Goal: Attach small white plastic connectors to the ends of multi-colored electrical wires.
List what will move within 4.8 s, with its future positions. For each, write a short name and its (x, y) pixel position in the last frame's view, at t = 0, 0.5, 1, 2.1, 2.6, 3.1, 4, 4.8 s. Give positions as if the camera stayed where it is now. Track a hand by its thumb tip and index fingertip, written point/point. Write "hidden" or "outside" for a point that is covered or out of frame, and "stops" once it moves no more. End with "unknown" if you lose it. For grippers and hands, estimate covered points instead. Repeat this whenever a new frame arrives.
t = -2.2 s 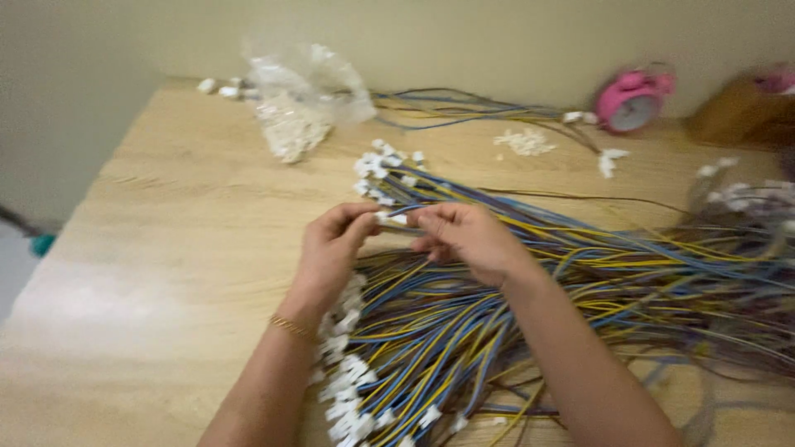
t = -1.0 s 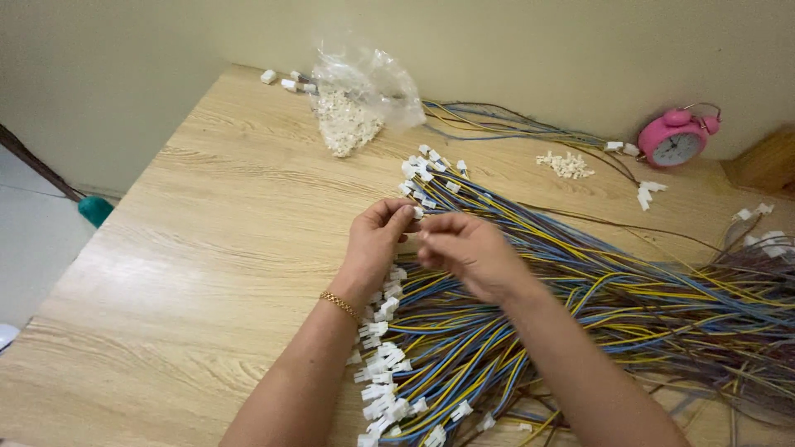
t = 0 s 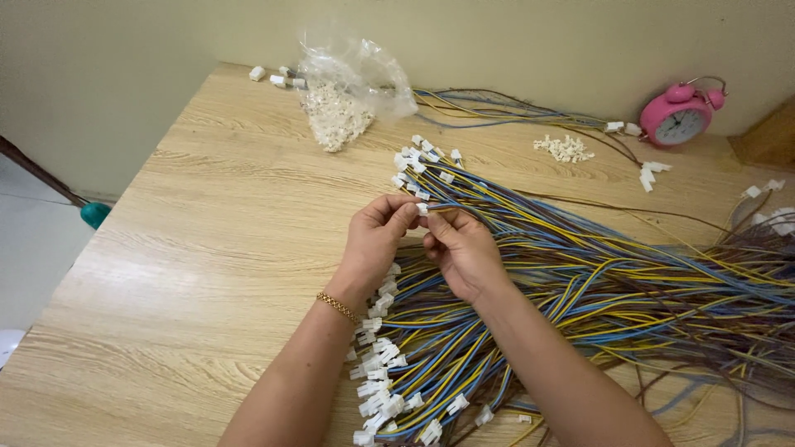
small white plastic clip: hidden hidden hidden hidden hidden hidden (479, 181) (421, 215)
left hand: (413, 208)/(419, 203) (415, 210)/(420, 206) (415, 209)/(420, 205) (392, 214)/(396, 192) (403, 219)/(406, 197) (408, 212)/(400, 198) (395, 202)/(405, 192) (395, 198)/(400, 196)
right hand: (433, 216)/(431, 217) (428, 220)/(421, 216) (438, 215)/(428, 217) (445, 251)/(447, 246) (587, 161)/(587, 157) (561, 167)/(571, 166) (477, 183)/(477, 175) (431, 219)/(426, 210)

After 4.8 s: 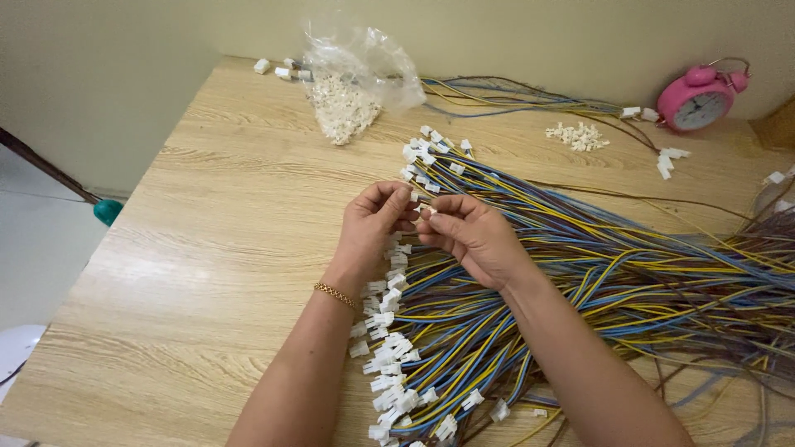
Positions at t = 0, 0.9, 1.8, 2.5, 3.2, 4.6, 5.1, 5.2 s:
wire harness with white connector: (414, 196) (416, 203) (415, 199) (423, 199) (422, 203) (428, 204) (433, 206) (434, 206)
small white plastic clip: (430, 210) (434, 209) (431, 212) (438, 205) (452, 200) (436, 210) stops
left hand: (402, 193)/(408, 190) (414, 192)/(416, 197) (406, 188)/(407, 199) (415, 197)/(416, 201) (416, 195)/(415, 196) (422, 200)/(417, 201) (424, 203)/(423, 207) (426, 204)/(425, 208)
right hand: (440, 213)/(435, 205) (437, 213)/(437, 202) (433, 218)/(432, 208) (442, 207)/(439, 206) (452, 204)/(455, 195) (444, 211)/(437, 212) stops

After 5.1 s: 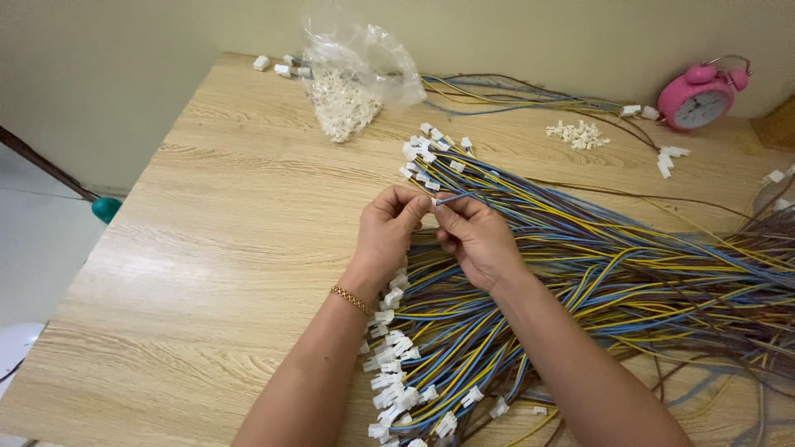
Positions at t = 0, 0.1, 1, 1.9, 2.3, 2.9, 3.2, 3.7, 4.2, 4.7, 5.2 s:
wire harness with white connector: (434, 202) (435, 203) (415, 200) (415, 201) (414, 196) (417, 196) (426, 197) (423, 198) (429, 200) stops
small white plastic clip: hidden hidden hidden (557, 145) (508, 168) (417, 210) (426, 204) (423, 206) hidden hidden hidden
left hand: (425, 199)/(424, 203) (426, 200)/(426, 204) (406, 195)/(409, 199) (408, 194)/(410, 197) (403, 191)/(410, 190) (411, 190)/(415, 191) (418, 192)/(421, 191) (415, 190)/(420, 191) (421, 197)/(426, 197) stops
right hand: (441, 207)/(439, 204) (442, 207)/(439, 204) (605, 155)/(602, 148) (557, 150)/(562, 140) (554, 138)/(557, 139) (425, 219)/(419, 214) (437, 207)/(432, 207) stops

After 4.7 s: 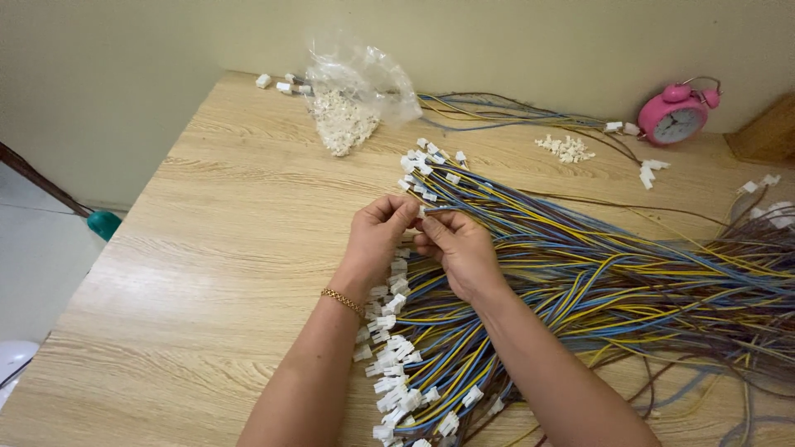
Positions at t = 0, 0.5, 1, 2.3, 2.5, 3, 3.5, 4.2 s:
wire harness with white connector: hidden hidden hidden hidden hidden (443, 229) (433, 228) (442, 187)
left hand: (414, 205)/(417, 209) (414, 207)/(417, 209) (420, 209)/(423, 210) (441, 222)/(435, 215) (448, 221)/(449, 214) (445, 236)/(443, 225) (435, 235)/(440, 223) (438, 186)/(447, 181)
right hand: (429, 219)/(423, 218) (430, 218)/(426, 218) (429, 219)/(424, 221) (499, 212)/(498, 205) (587, 172)/(588, 166) (569, 164)/(580, 166) (572, 162)/(576, 162) (459, 249)/(445, 238)

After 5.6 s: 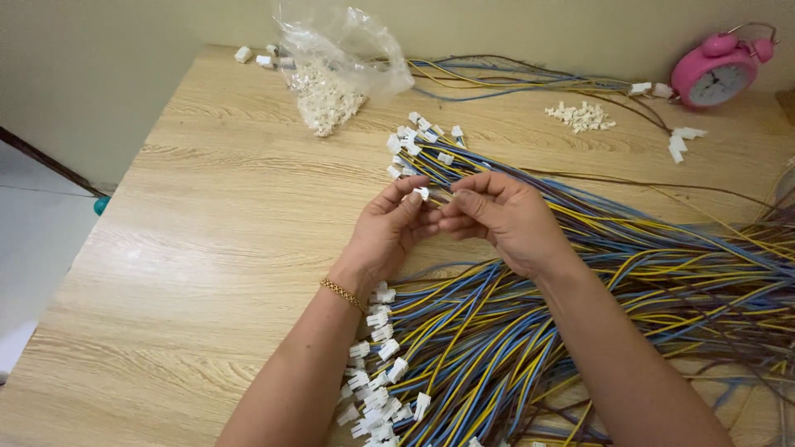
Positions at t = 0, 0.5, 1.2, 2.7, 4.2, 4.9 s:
small white plastic clip: (452, 196) hidden hidden (452, 206) stops
left hand: (415, 195)/(426, 181) (423, 197)/(431, 184) (421, 200)/(427, 189) (419, 201)/(424, 187) (425, 200)/(426, 187) (435, 206)/(440, 196)
right hand: (468, 194)/(458, 188) (460, 210)/(463, 208) (481, 187)/(481, 182) (459, 211)/(450, 200) (448, 219)/(445, 205) (455, 211)/(452, 206)

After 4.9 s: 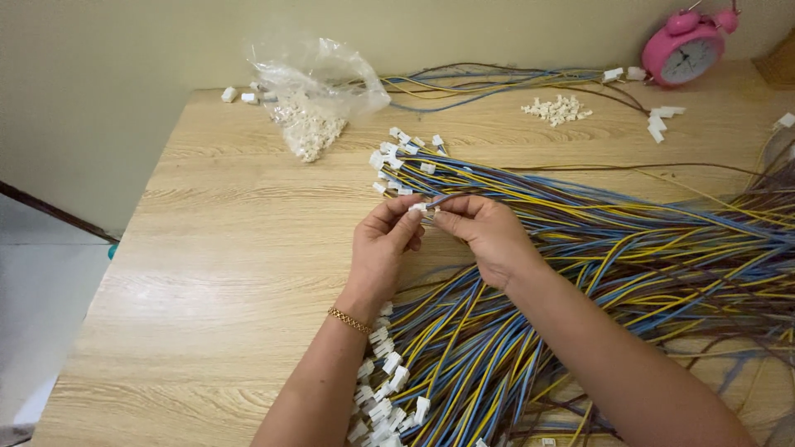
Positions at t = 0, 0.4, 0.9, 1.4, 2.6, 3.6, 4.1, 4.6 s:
wire harness with white connector: (419, 209) (420, 210) (402, 267) (394, 296) hidden hidden hidden hidden
wire harness with white connector: hidden hidden (381, 217) (380, 217) (400, 217) (408, 214) stops
small white plastic clip: (434, 212) (432, 214) (468, 189) (431, 262) (443, 205) (432, 218) (424, 220) (421, 220)
left hand: (417, 212)/(421, 202) (417, 213)/(422, 199) (401, 271)/(412, 266) (383, 227)/(379, 203) (402, 222)/(410, 204) (410, 219)/(409, 209) (417, 224)/(418, 210) (406, 220)/(414, 208)
right hand: (438, 215)/(436, 210) (438, 215)/(433, 209) (468, 199)/(462, 191) (433, 266)/(427, 261) (448, 210)/(441, 196) (434, 225)/(430, 219) (428, 223)/(422, 216) (430, 221)/(422, 213)

